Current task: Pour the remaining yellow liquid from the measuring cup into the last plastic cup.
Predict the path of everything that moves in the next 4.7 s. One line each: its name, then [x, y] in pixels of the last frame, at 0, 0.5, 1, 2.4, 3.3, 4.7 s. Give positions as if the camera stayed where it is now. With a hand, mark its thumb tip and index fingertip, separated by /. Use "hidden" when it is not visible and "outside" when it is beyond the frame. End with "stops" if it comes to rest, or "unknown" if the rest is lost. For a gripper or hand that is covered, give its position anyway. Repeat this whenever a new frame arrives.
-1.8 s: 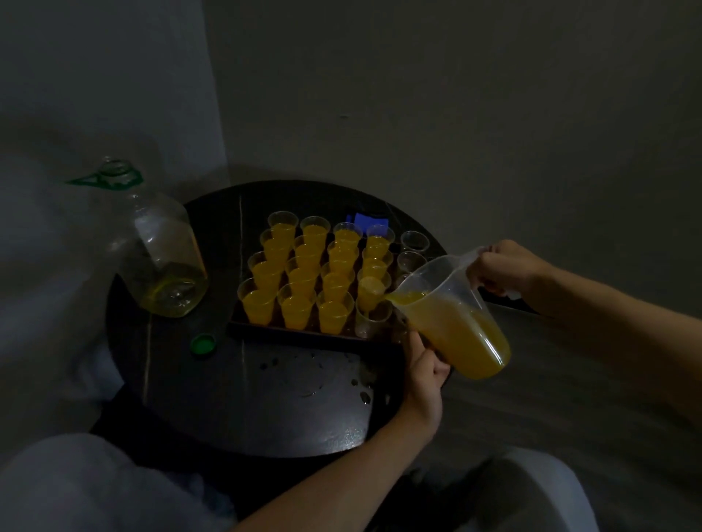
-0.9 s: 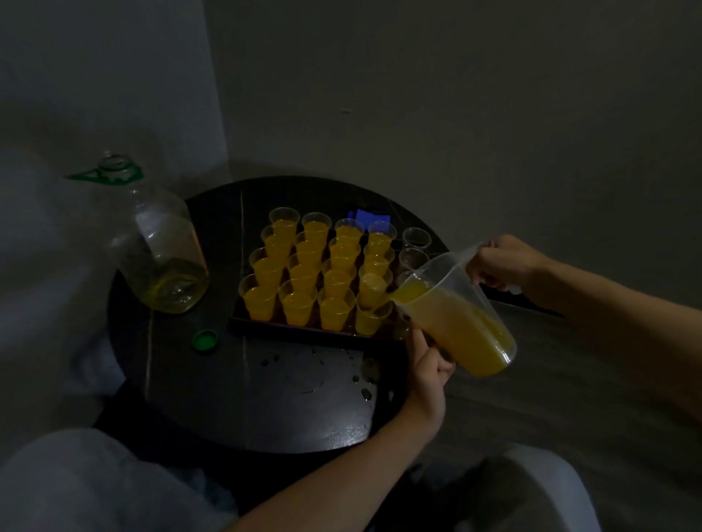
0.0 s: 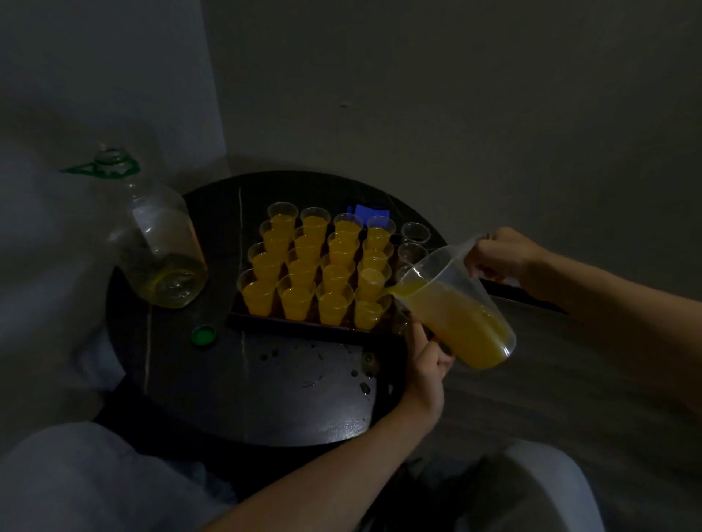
clear plastic measuring cup: [454, 305] [455, 303] [448, 296] [479, 230] [478, 233] [475, 235]
left hand: [439, 356]/[425, 303] [441, 357]/[423, 304] [446, 346]/[420, 291] [479, 253]/[461, 240] [478, 251]/[458, 234] [475, 253]/[456, 240]
right hand: [472, 271]/[472, 272] [469, 266]/[468, 271] [470, 262]/[468, 264] [501, 203]/[499, 205] [489, 202]/[488, 205] [482, 202]/[485, 207]

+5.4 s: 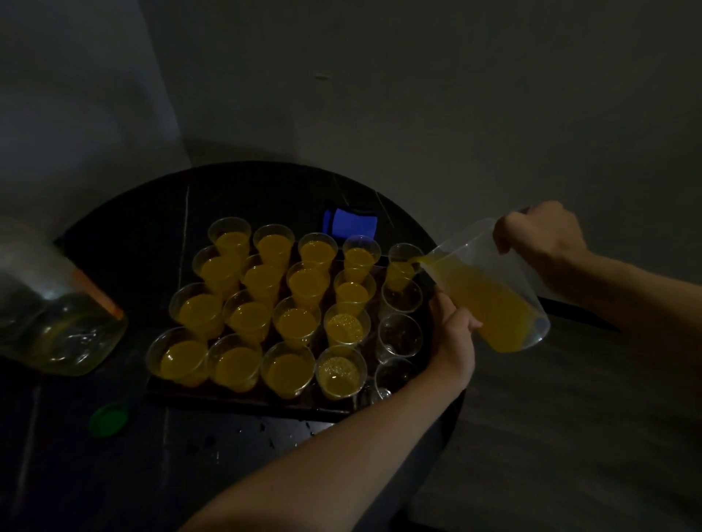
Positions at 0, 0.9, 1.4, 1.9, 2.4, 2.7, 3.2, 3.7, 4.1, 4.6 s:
clear plastic measuring cup: [486, 284] [487, 278] [487, 298] [495, 329] [500, 340] [498, 339] [505, 337] [510, 334] [507, 338] [502, 328]
left hand: [480, 320]/[457, 281] [483, 314]/[458, 271] [488, 341]/[461, 284] [477, 385]/[463, 320] [478, 394]/[466, 325] [478, 390]/[467, 324] [483, 388]/[471, 319] [491, 385]/[475, 318] [488, 386]/[482, 326] [484, 376]/[466, 310]
right hand: [499, 236]/[506, 243] [510, 237]/[510, 241] [521, 256]/[518, 259] [518, 284]/[516, 283] [511, 282]/[514, 287] [511, 282]/[518, 289] [516, 279]/[527, 283] [517, 276]/[526, 284] [516, 279]/[526, 288] [521, 281]/[526, 284]

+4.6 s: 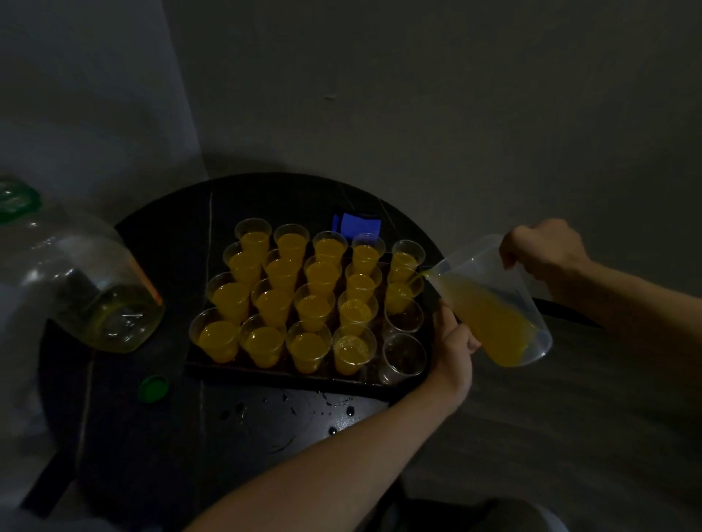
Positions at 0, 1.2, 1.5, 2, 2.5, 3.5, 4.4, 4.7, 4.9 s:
clear plastic measuring cup: [490, 299] [491, 349] [491, 350] [489, 353] [492, 352] [491, 350] [484, 345] [481, 347] [484, 367]
left hand: [476, 338]/[461, 288] [475, 399]/[458, 337] [476, 396]/[458, 338] [472, 397]/[458, 340] [474, 395]/[457, 337] [475, 392]/[456, 335] [470, 388]/[454, 331] [469, 393]/[449, 330] [476, 422]/[451, 350]
right hand: [504, 258]/[509, 262] [501, 298]/[506, 305] [498, 295]/[507, 301] [496, 297]/[504, 302] [492, 294]/[501, 301] [491, 289]/[501, 299] [493, 291]/[499, 296] [501, 300]/[502, 301] [499, 318]/[502, 322]

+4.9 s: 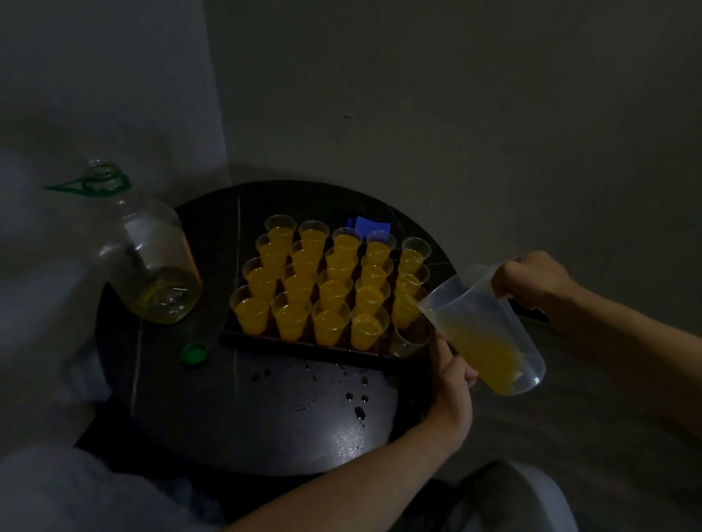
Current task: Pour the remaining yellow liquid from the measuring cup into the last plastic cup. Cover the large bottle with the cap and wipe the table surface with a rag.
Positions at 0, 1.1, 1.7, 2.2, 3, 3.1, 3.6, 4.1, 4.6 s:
clear plastic measuring cup: [483, 330] [497, 352] [500, 348] [500, 350] [495, 347] [496, 345] [461, 264] [344, 165] [257, 155]
left hand: [477, 372]/[455, 320] [488, 392]/[460, 341] [496, 387]/[465, 338] [499, 394]/[469, 337] [483, 386]/[463, 333] [482, 384]/[464, 330] [453, 299]/[439, 249] [326, 197]/[303, 158] [249, 187]/[219, 153]
right hand: [495, 288]/[498, 293] [498, 306]/[505, 308] [497, 303]/[502, 305] [494, 301]/[501, 301] [501, 299]/[506, 301] [505, 295]/[512, 300] [509, 231]/[506, 233] [386, 157]/[385, 149] [300, 147]/[298, 143]

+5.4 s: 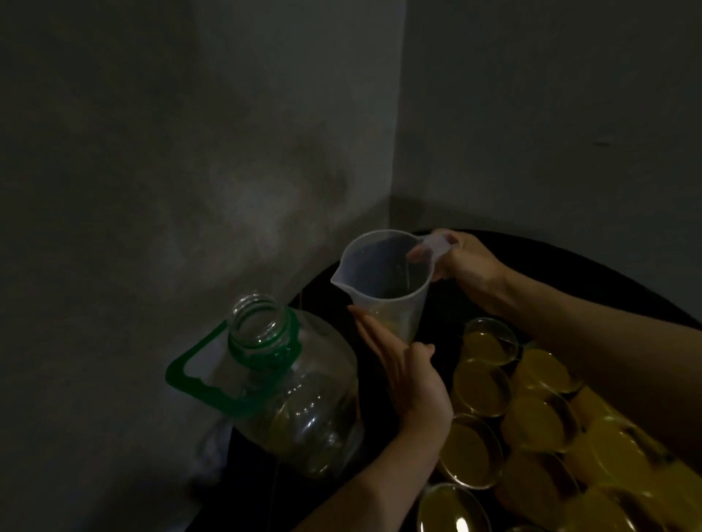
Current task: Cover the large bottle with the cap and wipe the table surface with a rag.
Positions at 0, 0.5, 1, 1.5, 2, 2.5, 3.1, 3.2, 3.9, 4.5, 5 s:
green bottle cap: hidden hidden hidden hidden hidden hidden hidden hidden [185, 345] [237, 322] [238, 320]
left hand: [425, 336]/[358, 305] [409, 334]/[345, 304] [404, 358]/[355, 322] [426, 511]/[363, 417] outside/[259, 531] outside outside/[167, 442] outside/[144, 400] [254, 373]/[267, 341] [315, 392]/[263, 328] [315, 392]/[257, 335]
right hand: [413, 258]/[414, 255] [397, 262]/[403, 261] [444, 299]/[448, 250] [479, 327]/[491, 246] [429, 486]/[432, 371] outside/[311, 511] outside/[328, 520] outside/[330, 528] [184, 345]/[250, 257] [227, 328]/[253, 257] [216, 329]/[284, 318]

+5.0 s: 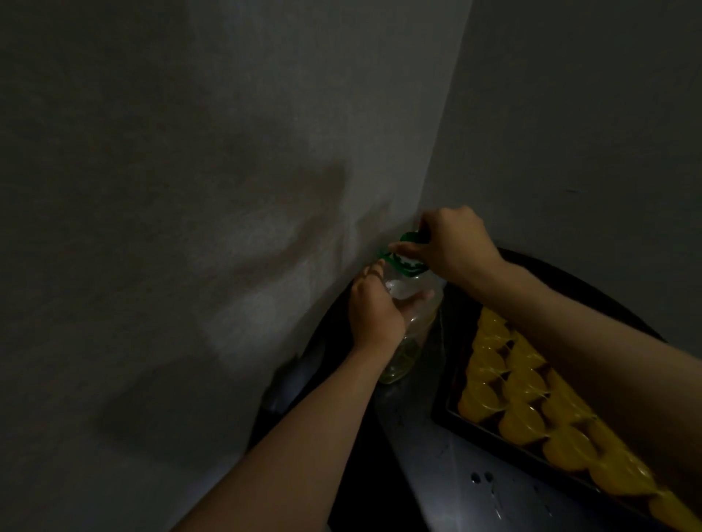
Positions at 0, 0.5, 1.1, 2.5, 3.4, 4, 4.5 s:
folded blue rag: [590, 320] [590, 320] [590, 320] [590, 320] [590, 320] [594, 324] [626, 346]
left hand: [430, 291]/[389, 266] [433, 291]/[388, 263] [436, 291]/[397, 259] [420, 296]/[350, 261] [624, 294]/[629, 257] [575, 318]/[583, 314] [627, 340]/[614, 330]
right hand: [393, 247]/[427, 245] [390, 241]/[422, 236] [396, 251]/[413, 243] [507, 255]/[503, 236] [681, 277]/[673, 261] [623, 339]/[587, 319] [661, 366]/[618, 350]

